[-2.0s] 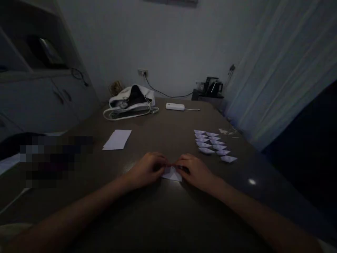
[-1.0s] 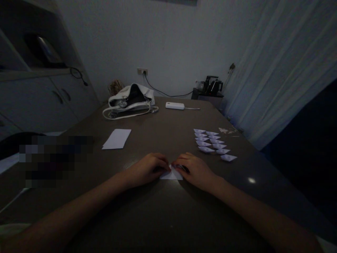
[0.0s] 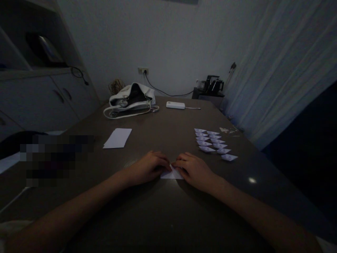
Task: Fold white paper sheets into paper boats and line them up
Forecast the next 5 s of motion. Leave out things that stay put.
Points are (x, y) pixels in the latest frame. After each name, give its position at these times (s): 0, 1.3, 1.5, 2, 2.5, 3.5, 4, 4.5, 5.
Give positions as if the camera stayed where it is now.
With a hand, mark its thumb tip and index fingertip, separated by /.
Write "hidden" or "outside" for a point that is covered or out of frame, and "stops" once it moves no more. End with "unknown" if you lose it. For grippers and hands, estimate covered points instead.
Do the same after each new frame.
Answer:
white paper sheet folded into a boat: (172, 172) (174, 172) (177, 173) stops
left hand: (165, 170)/(172, 173) (165, 173)/(171, 174) (167, 176)/(175, 176) (168, 177)/(177, 177) (170, 178)/(176, 175) (170, 178)/(175, 177) (168, 179)/(176, 178) (169, 179)/(177, 177) (174, 181)/(176, 173)
right hand: (178, 168)/(172, 167) (179, 166)/(183, 164) (177, 166)/(182, 164) (180, 166)/(183, 166) (180, 169)/(177, 166) (183, 174)/(181, 176) (184, 175)/(182, 177) (185, 175)/(184, 179) (185, 175)/(184, 179)

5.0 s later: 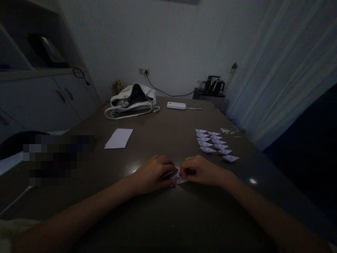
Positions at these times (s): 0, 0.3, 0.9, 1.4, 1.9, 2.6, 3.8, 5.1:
left hand: (175, 182)/(177, 174) (171, 171)/(177, 168) (172, 173)/(172, 173) (171, 174)/(170, 174) (172, 173)/(171, 174) (172, 173)/(172, 173) (172, 175)/(175, 172) (176, 175)/(176, 176)
right hand: (186, 176)/(186, 180) (186, 176)/(185, 179) (182, 170)/(180, 172) (181, 174)/(180, 177) (183, 173)/(180, 179) (183, 175)/(180, 179) (193, 173)/(186, 174) (183, 175)/(180, 177)

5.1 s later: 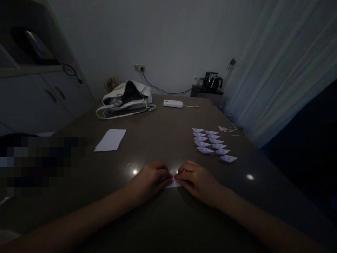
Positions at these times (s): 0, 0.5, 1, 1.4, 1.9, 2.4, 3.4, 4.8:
left hand: (170, 179)/(171, 180) (168, 179)/(172, 180) (170, 187)/(172, 184) (169, 186)/(169, 186) (170, 188)/(169, 185) (171, 179)/(169, 182) (155, 180)/(162, 186) (156, 183)/(160, 186)
right hand: (178, 179)/(175, 181) (180, 183)/(175, 184) (179, 188)/(176, 186) (178, 186)/(175, 186) (178, 183)/(177, 185) (176, 179)/(175, 180) (191, 174)/(183, 182) (191, 176)/(184, 178)

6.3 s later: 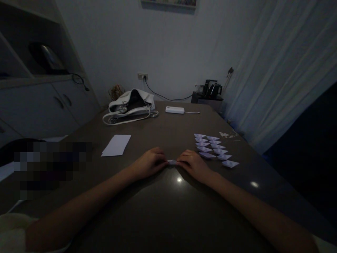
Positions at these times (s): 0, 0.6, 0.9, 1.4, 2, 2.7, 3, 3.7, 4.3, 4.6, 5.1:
white paper sheet folded into a boat: (172, 162) (172, 161) (172, 161) (172, 161) (172, 161) (175, 164) (177, 167) (173, 162) (174, 165) stops
left hand: (168, 162)/(167, 165) (167, 160)/(166, 162) (167, 160)/(170, 162) (163, 166)/(161, 169) (167, 167)/(166, 163) (173, 164)/(175, 166) (176, 169)/(174, 172) (177, 169)/(173, 167) stops
right hand: (176, 163)/(175, 164) (177, 161)/(177, 161) (177, 161)/(173, 161) (181, 164)/(182, 167) (182, 166)/(182, 165) (177, 159)/(177, 160) (176, 159)/(179, 159) (174, 164)/(174, 161) stops

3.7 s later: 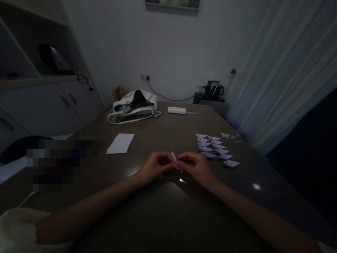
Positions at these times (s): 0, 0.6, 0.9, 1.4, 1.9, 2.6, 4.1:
white paper sheet folded into a boat: (175, 160) (176, 163) (177, 164) (177, 164) (176, 163) (176, 164) (181, 170)
left hand: (179, 167)/(175, 165) (179, 168)/(176, 164) (179, 168)/(175, 165) (178, 168)/(176, 165) (178, 168)/(175, 164) (179, 169)/(175, 166) (178, 174)/(181, 165)
right hand: (177, 163)/(176, 160) (176, 164)/(177, 162) (176, 164)/(177, 162) (177, 164)/(176, 161) (178, 163)/(179, 164) (178, 166)/(176, 163) (178, 169)/(178, 157)

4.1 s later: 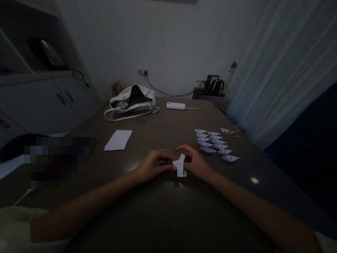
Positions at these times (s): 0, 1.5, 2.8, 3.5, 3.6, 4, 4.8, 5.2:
white paper sheet folded into a boat: (180, 165) (174, 155) (176, 160) (176, 159) (176, 159) (175, 160) (174, 160) (173, 162)
left hand: (177, 170)/(179, 160) (176, 160)/(173, 160) (174, 162)/(175, 162) (175, 156)/(173, 156) (176, 158)/(174, 156) (175, 162)/(172, 164) (175, 156)/(175, 159) (175, 156)/(173, 160)
right hand: (176, 165)/(176, 152) (177, 157)/(176, 158) (177, 160)/(176, 159) (176, 156)/(176, 158) (176, 156)/(177, 158) (175, 158)/(173, 161) (176, 158)/(178, 157) (174, 157)/(175, 158)

